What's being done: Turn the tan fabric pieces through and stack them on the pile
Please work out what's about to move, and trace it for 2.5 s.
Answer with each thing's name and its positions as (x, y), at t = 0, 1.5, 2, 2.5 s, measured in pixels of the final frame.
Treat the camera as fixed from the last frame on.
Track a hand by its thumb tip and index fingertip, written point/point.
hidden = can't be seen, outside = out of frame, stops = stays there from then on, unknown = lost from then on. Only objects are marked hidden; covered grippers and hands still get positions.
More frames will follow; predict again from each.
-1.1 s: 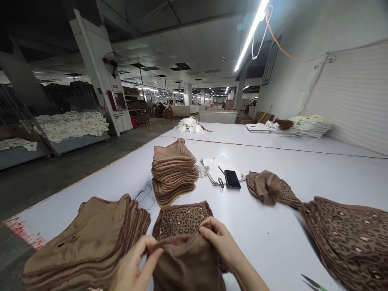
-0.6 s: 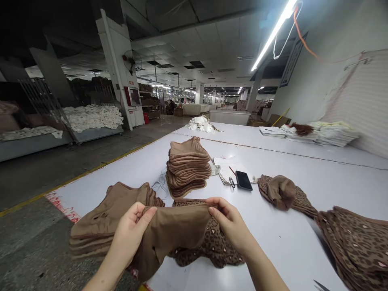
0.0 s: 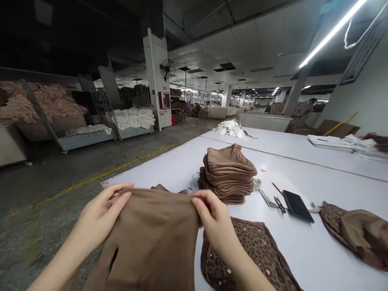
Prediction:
tan fabric piece: (152, 241) (162, 210) stops
right hand: (195, 197)/(190, 199) outside/(266, 267) outside outside

